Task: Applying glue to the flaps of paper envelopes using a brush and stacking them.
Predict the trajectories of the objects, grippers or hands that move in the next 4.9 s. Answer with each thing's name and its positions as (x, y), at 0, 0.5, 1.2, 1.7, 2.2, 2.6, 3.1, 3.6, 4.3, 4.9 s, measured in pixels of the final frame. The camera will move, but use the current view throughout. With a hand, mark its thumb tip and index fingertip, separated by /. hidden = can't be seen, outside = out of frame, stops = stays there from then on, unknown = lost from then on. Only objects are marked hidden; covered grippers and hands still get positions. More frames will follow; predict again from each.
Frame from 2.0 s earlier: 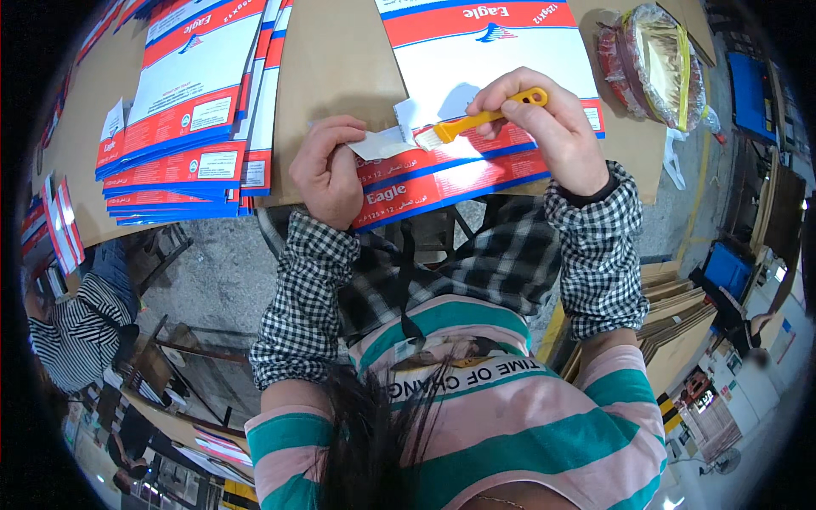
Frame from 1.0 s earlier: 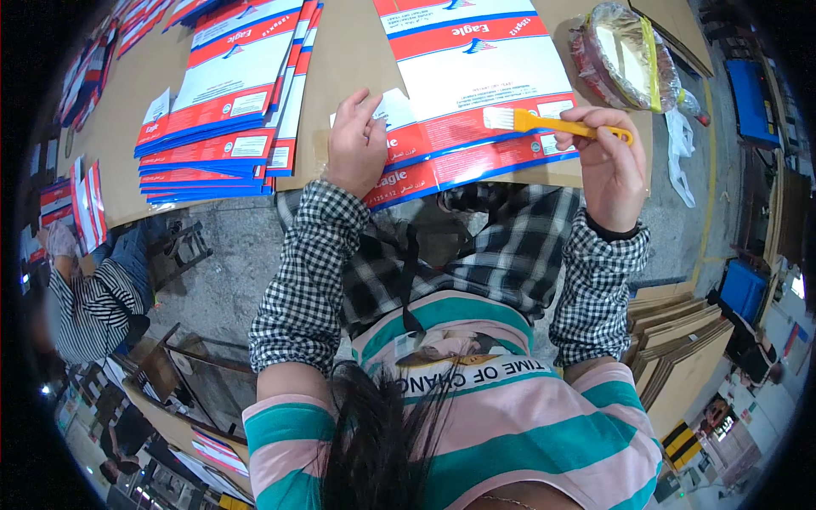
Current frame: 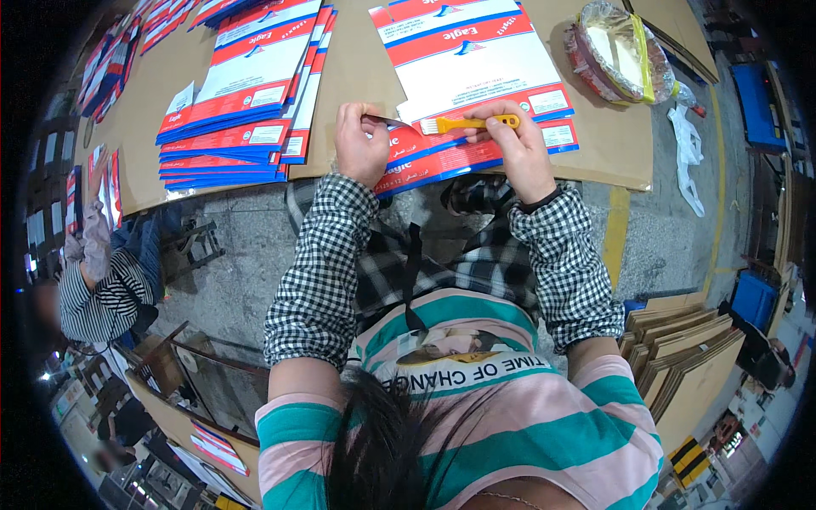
yellow glue brush: (467, 124) (465, 126) (471, 117) (468, 120) (484, 110) (528, 109) (555, 111) (624, 75) (616, 28) (571, 21)
red, white and blue Eagle carton blank: (469, 76) (470, 75) (470, 74) (469, 76) (468, 73) (467, 77) (451, 77) (442, 86) (215, 62) (264, 90)
left hand: (378, 121)/(374, 112) (379, 123)/(376, 114) (378, 122)/(376, 112) (379, 123)/(377, 113) (377, 120)/(375, 107) (381, 118)/(376, 95) (362, 159)/(331, 160) (377, 102)/(375, 99) (135, 146)/(136, 140) (161, 142)/(164, 134)
right hand: (491, 118)/(477, 115) (491, 119)/(474, 116) (498, 111)/(483, 108) (494, 113)/(479, 111) (514, 107)/(499, 101) (563, 113)/(546, 101) (592, 121)/(584, 105) (668, 105)/(650, 77) (699, 86)/(676, 48) (643, 48)/(618, 23)

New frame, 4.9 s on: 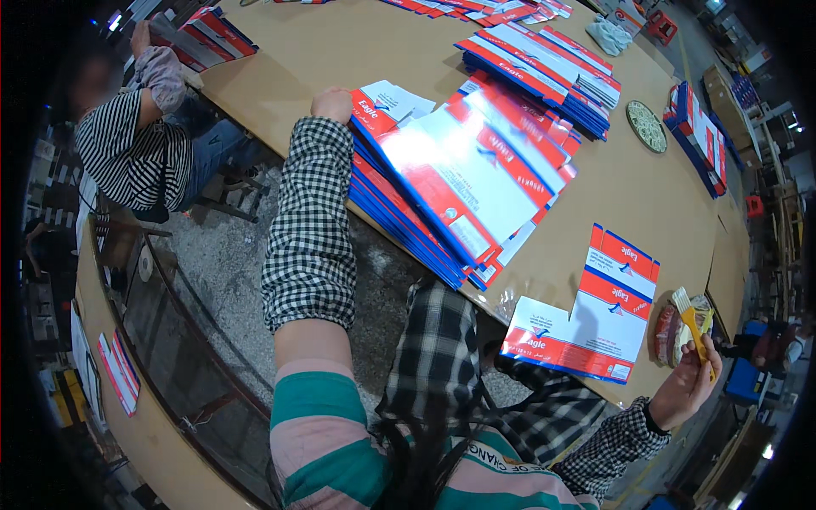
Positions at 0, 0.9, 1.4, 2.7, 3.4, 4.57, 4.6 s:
yellow glue brush: (694, 330) (693, 342) (693, 349) (684, 374) (688, 369) (705, 431) (704, 433)
red, white and blue Eagle carton blank: (469, 166) (500, 160) (496, 143) stops
red, white and blue Eagle carton blank: (523, 61) (523, 61) (523, 61) (554, 80) (544, 65) (570, 269) (568, 271)
left hand: (342, 94)/(349, 91) (470, 148)/(445, 110) (546, 143)/(542, 90) (559, 88)/(548, 87) (556, 82)/(547, 85) (481, 275)/(480, 266) (475, 278)/(472, 268)
right hand: (712, 366)/(712, 347) (710, 380)/(711, 361) (707, 383)/(707, 365) (694, 403)/(696, 389) (699, 396)/(699, 384) (692, 472)/(702, 458) (692, 472)/(702, 458)

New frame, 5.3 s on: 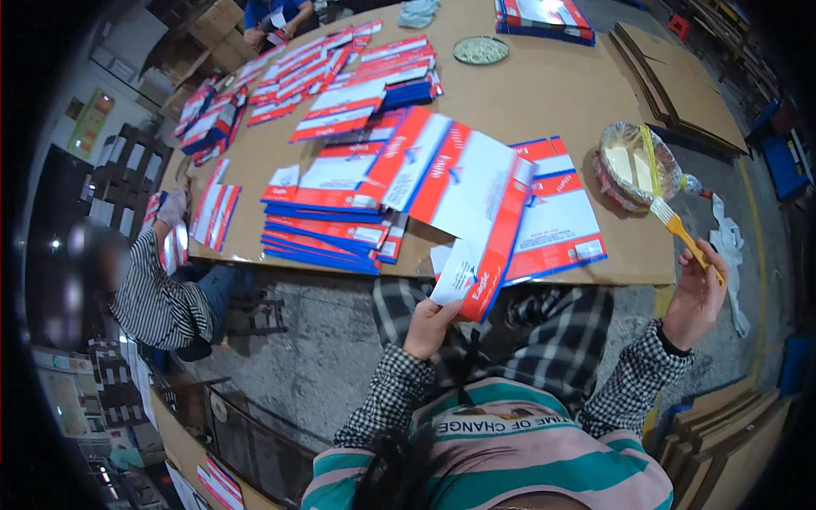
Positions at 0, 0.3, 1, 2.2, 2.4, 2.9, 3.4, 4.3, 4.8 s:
yellow glue brush: (686, 238) (684, 235) (677, 233) (673, 223) (676, 229) (668, 182) (622, 155) (637, 153) (515, 185)
red, white and blue Eagle carton blank: (469, 189) (519, 208) (513, 202) (514, 201) (515, 202) (518, 176) (515, 185) (514, 186) (509, 176)
left hand: (460, 304)/(467, 297) (426, 276)/(432, 264) (455, 262)/(439, 219) (461, 266)/(447, 242) (451, 254)/(446, 239) (436, 214)/(434, 204) (440, 223)/(436, 213) (433, 220)/(434, 217) (443, 222)/(443, 218)
right hand: (716, 271)/(710, 250) (713, 267)/(708, 247) (710, 262)/(703, 243) (706, 250)/(699, 231) (707, 256)/(700, 237) (689, 191)/(684, 180) (631, 152)/(627, 149) (653, 150)/(648, 146) (542, 168)/(534, 170)

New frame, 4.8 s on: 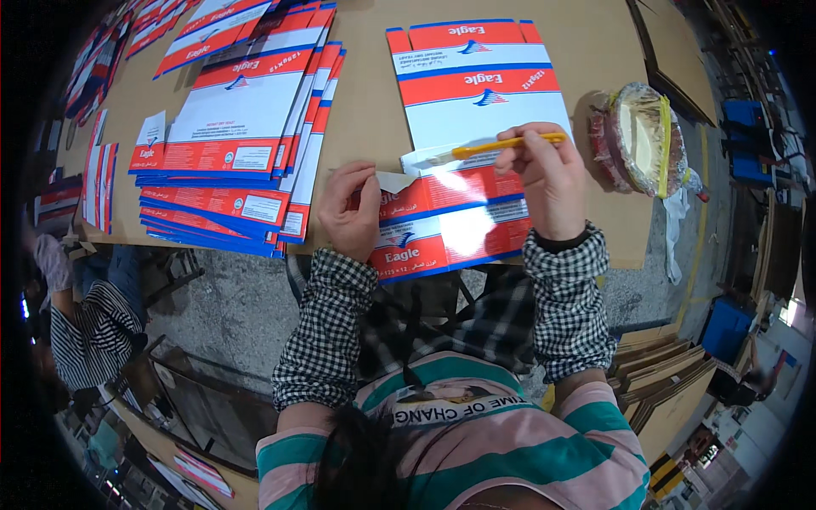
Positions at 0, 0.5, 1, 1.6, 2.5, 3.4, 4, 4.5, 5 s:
yellow glue brush: (491, 147) (466, 152) (467, 154) (468, 160) (471, 168) (466, 173) (471, 157) stops
right hand: (539, 133)/(525, 130) (497, 133)/(487, 134) (503, 138)/(493, 140) (503, 145)/(493, 148) (497, 156)/(487, 158) (496, 159)/(485, 160) (500, 140)/(489, 142) (487, 146)/(482, 148) (490, 140)/(484, 142)

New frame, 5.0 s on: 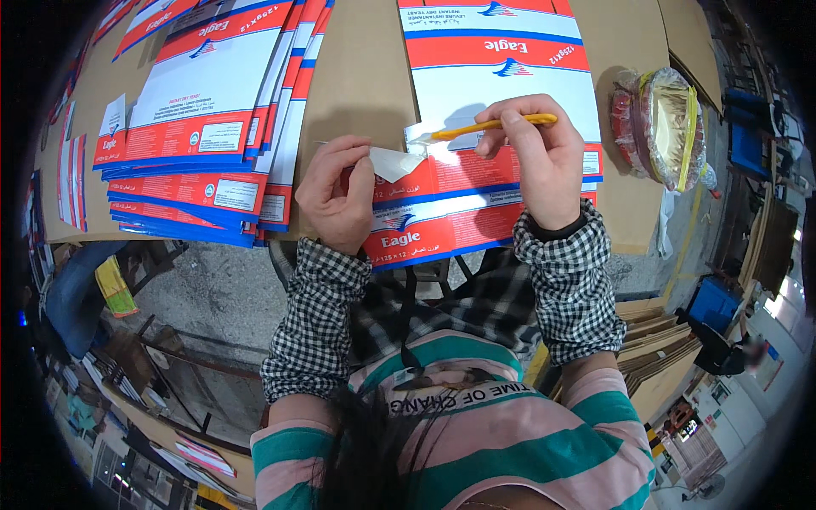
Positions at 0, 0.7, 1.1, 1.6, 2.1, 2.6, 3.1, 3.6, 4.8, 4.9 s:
yellow glue brush: (481, 126) (483, 126) (478, 125) (489, 131) (484, 118) (473, 120) (478, 127) (475, 124) (633, 234) (632, 235)
left hand: (364, 160)/(365, 151) (362, 163)/(362, 151) (364, 163)/(363, 151) (362, 163)/(363, 151) (367, 160)/(368, 150) (366, 161)/(367, 152) (366, 159)/(369, 150) (366, 159)/(369, 150) (383, 172)/(326, 146) (379, 173)/(318, 159)
right hand: (510, 113)/(502, 114) (519, 100)/(506, 105) (519, 97)/(504, 103) (526, 103)/(511, 106) (523, 106)/(506, 95) (507, 106)/(491, 101) (509, 114)/(491, 112) (504, 112)/(488, 110) (670, 247)/(662, 237) (670, 249)/(661, 238)

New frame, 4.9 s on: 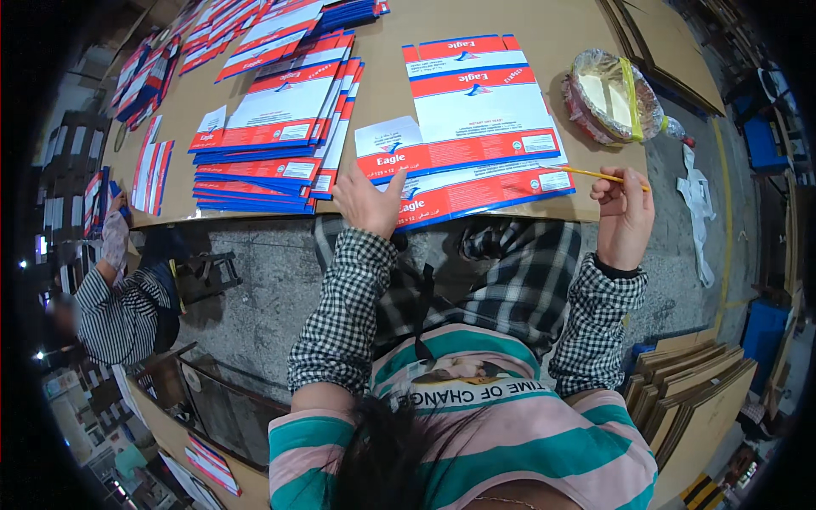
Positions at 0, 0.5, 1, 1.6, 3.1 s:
yellow glue brush: (594, 175) (631, 180) (638, 154) (618, 137) (702, 177)
red, white and blue Eagle carton blank: (477, 112) (411, 98) (277, 157) (297, 114) (246, 112)
red, white and blue Eagle carton blank: (274, 32) (274, 32) (274, 32) (274, 32) (366, 102)
left hand: (399, 178)/(356, 169) (286, 126)/(273, 123) (173, 209)/(172, 207) (200, 134)/(192, 146) (264, 159)/(263, 156)
right hand: (633, 174)/(623, 170) (677, 196)/(666, 186) (686, 171)/(674, 164) (668, 145)/(656, 139) (748, 228)/(735, 205)

